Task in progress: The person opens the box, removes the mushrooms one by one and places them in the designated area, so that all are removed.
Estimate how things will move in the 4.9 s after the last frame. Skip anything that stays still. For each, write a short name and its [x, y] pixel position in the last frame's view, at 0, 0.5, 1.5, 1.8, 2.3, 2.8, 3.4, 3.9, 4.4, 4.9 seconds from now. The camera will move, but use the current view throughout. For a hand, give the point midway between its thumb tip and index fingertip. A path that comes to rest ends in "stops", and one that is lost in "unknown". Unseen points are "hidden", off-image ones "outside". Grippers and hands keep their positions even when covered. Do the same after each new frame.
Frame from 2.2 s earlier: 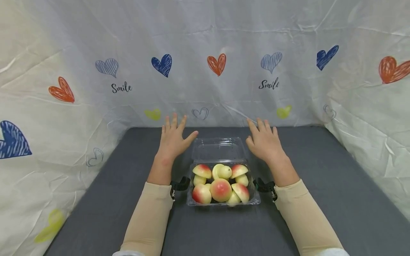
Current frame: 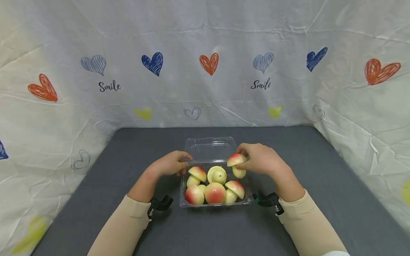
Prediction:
red-capped yellow toy mushroom: [238, 164] [246, 156] [249, 161] stops
red-capped yellow toy mushroom: [234, 192] [234, 192] [234, 192] [234, 192] [234, 192] [234, 192] [231, 190] [231, 189] [231, 184] [235, 177]
right hand: [236, 161] [246, 153] [250, 157] [249, 157] [249, 151] [237, 154] [231, 186] [232, 187] [233, 181] [237, 174]

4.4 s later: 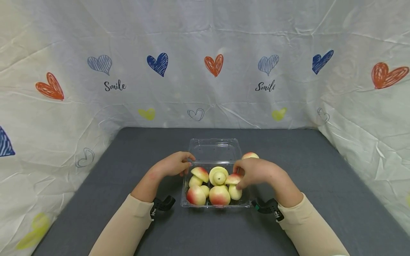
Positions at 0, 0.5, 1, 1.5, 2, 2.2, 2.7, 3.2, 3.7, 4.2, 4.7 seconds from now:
red-capped yellow toy mushroom: [234, 186] [238, 179] [246, 169] [256, 162] [266, 159] [268, 158] [270, 160] stops
right hand: [236, 183] [240, 176] [246, 166] [256, 159] [267, 154] [269, 154] [270, 155] [269, 157] [267, 156] [264, 151] [251, 148]

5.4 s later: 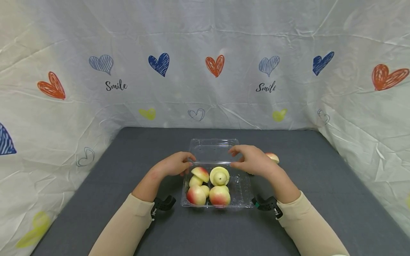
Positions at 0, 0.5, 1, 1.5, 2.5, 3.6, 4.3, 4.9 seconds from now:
red-capped yellow toy mushroom: [219, 176] [219, 176] [217, 177] [215, 176] [217, 176] [222, 175] [228, 166] [240, 160]
right hand: [228, 160] [221, 167] [218, 174] [216, 175] [218, 173] [222, 172] [230, 164] [241, 157]

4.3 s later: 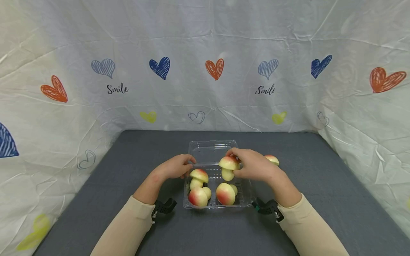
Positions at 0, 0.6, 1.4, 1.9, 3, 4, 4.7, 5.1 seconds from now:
red-capped yellow toy mushroom: [228, 168] [240, 162] [257, 159] [272, 158] [291, 163] [288, 166] [291, 168] [291, 168]
right hand: [230, 166] [241, 159] [256, 157] [268, 155] [290, 160] [287, 162] [279, 148] [266, 148]

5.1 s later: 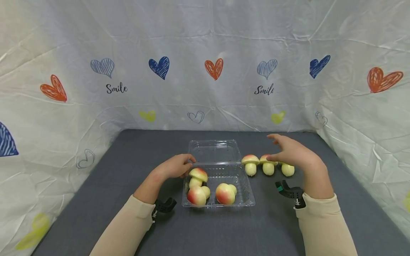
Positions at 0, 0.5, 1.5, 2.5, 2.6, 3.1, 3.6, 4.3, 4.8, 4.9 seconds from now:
red-capped yellow toy mushroom: [226, 193] [226, 193] [225, 195] [224, 186] [225, 182] [234, 195] [227, 191] [223, 188] stops
right hand: [264, 147] [246, 158] [224, 194] [221, 182] [222, 179] [227, 191] [222, 189] [217, 185] stops

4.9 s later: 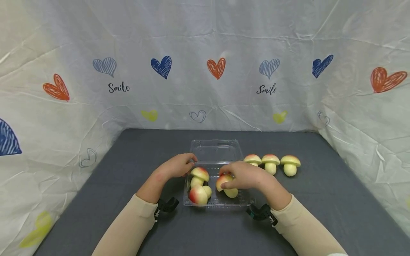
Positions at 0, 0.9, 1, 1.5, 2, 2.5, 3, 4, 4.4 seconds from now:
red-capped yellow toy mushroom: [227, 186] [255, 174] [257, 174] [259, 182] [255, 184] stops
right hand: [219, 183] [252, 170] [255, 171] [257, 177] [255, 180] [255, 178] [253, 167] [214, 179] [203, 193]

